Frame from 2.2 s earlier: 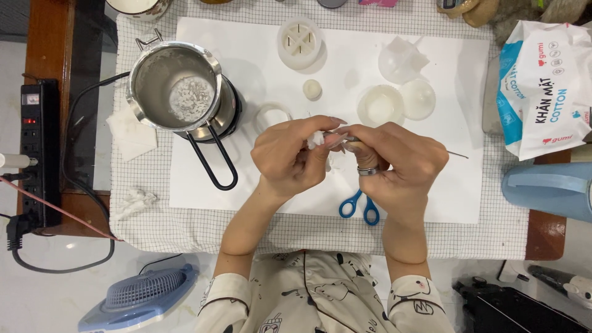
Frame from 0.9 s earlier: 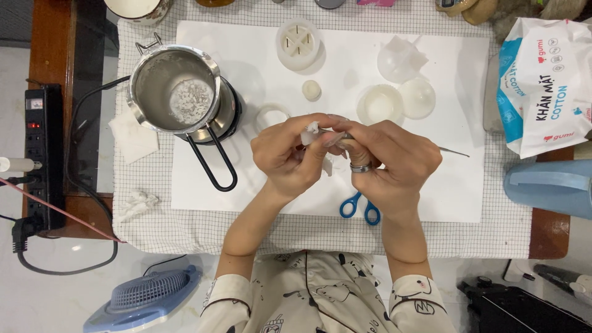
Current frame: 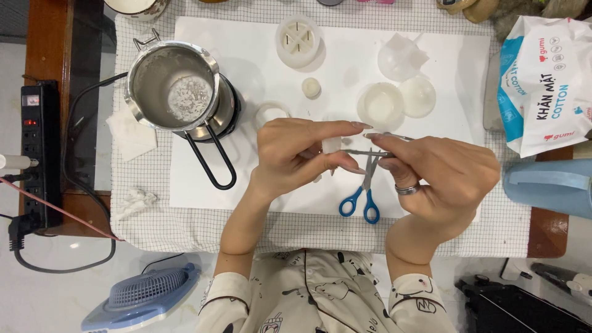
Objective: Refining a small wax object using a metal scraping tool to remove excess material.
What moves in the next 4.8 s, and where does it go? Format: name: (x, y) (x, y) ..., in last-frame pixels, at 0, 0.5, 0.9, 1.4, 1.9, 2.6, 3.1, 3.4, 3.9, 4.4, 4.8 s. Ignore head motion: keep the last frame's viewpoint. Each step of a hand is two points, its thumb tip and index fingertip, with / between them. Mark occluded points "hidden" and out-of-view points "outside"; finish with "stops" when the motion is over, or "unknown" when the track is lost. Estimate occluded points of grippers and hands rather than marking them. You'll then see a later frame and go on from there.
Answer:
small white wax piece with tissue: (331, 145) (338, 156) (326, 147) (334, 151) (325, 141) (318, 135) (326, 141) (327, 144) (323, 151) (324, 146) (310, 128)
metal scraping tool: (388, 154) (384, 156) (376, 147) (376, 152) (377, 141) (374, 145) (373, 142) (373, 143) (366, 144) (357, 139) (379, 134)
left hand: (358, 165)/(355, 130) (360, 166)/(364, 146) (345, 153)/(353, 131) (343, 158)/(363, 140) (345, 143)/(354, 131) (307, 134)/(350, 127) (315, 127)/(353, 138) (314, 134)/(350, 139) (307, 148)/(342, 136) (312, 151)/(346, 125) (299, 126)/(341, 118)
right hand: (389, 156)/(380, 138) (398, 154)/(378, 142) (372, 141)/(369, 134) (395, 152)/(369, 144) (372, 133)/(369, 126) (368, 138)/(369, 125) (397, 146)/(366, 123) (394, 147)/(364, 123) (384, 155)/(355, 128) (345, 129)/(346, 134) (377, 131)/(366, 115)

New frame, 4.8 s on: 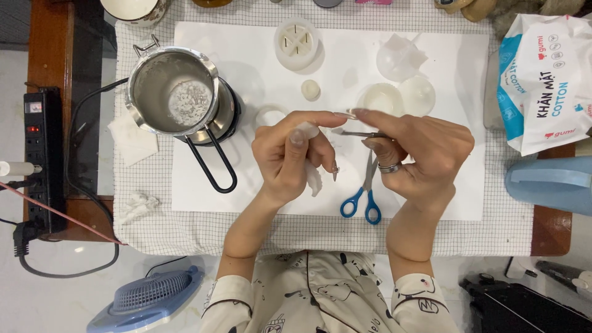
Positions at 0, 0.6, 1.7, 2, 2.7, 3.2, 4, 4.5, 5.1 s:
small white wax piece with tissue: (308, 130) (318, 126) (325, 122) (328, 133) (328, 135) (331, 140) (324, 142) (318, 136) (326, 140)
metal scraping tool: (377, 135) (386, 127) (379, 138) (378, 143) (371, 153) (353, 150) (337, 149) (343, 144) (339, 143)
left hand: (297, 129)/(338, 120) (305, 120)/(349, 115) (315, 119)/(348, 111) (318, 128)/(345, 132) (316, 132)/(336, 148) (312, 141)/(337, 155) (309, 131)/(340, 155) (303, 125)/(324, 165) (312, 124)/(328, 171)
right hand: (375, 132)/(364, 116) (385, 128)/(391, 97) (378, 133)/(372, 121) (374, 141)/(370, 126) (381, 141)/(364, 129) (379, 157)/(344, 128) (356, 143)/(329, 132) (357, 139)/(332, 124) (362, 138)/(333, 128)

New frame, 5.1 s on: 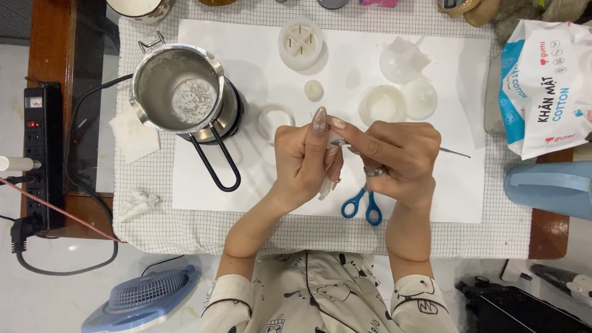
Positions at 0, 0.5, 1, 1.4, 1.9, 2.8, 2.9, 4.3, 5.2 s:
left hand: (319, 122)/(334, 170) (309, 116)/(331, 164) (317, 127)/(327, 174) (320, 128)/(329, 176) (311, 130)/(323, 171) (307, 132)/(326, 166) (308, 129)/(326, 165) (311, 141)/(326, 168) (311, 144)/(329, 164)
right hand: (367, 138)/(339, 127) (349, 144)/(330, 123) (358, 147)/(336, 131) (360, 143)/(335, 131) (358, 143)/(330, 130) stops

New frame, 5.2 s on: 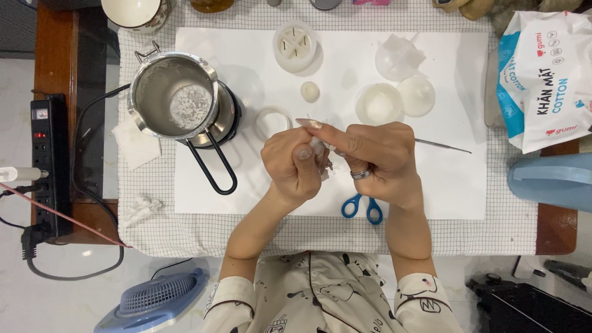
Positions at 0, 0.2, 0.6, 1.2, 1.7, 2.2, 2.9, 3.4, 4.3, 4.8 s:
small white wax piece with tissue: (317, 147) (309, 146) (315, 148) (314, 143) (313, 140) (308, 140) (307, 139) (312, 137) (311, 141) (302, 142)
left hand: (298, 146)/(319, 165) (287, 145)/(312, 165) (295, 144)/(317, 167) (291, 133)/(314, 164) (294, 131)/(315, 167) (285, 130)/(307, 162) (284, 134)/(305, 162) (292, 127)/(313, 159) (296, 140)/(312, 154) (300, 154)/(315, 151)
right hand: (344, 145)/(317, 130) (335, 156)/(312, 133) (345, 147)/(318, 132) (335, 146)/(308, 129) (343, 138)/(312, 127) (334, 145)/(309, 127) (334, 150)/(311, 126) (336, 140)/(313, 122) (330, 148)/(306, 122) (349, 145)/(327, 123)

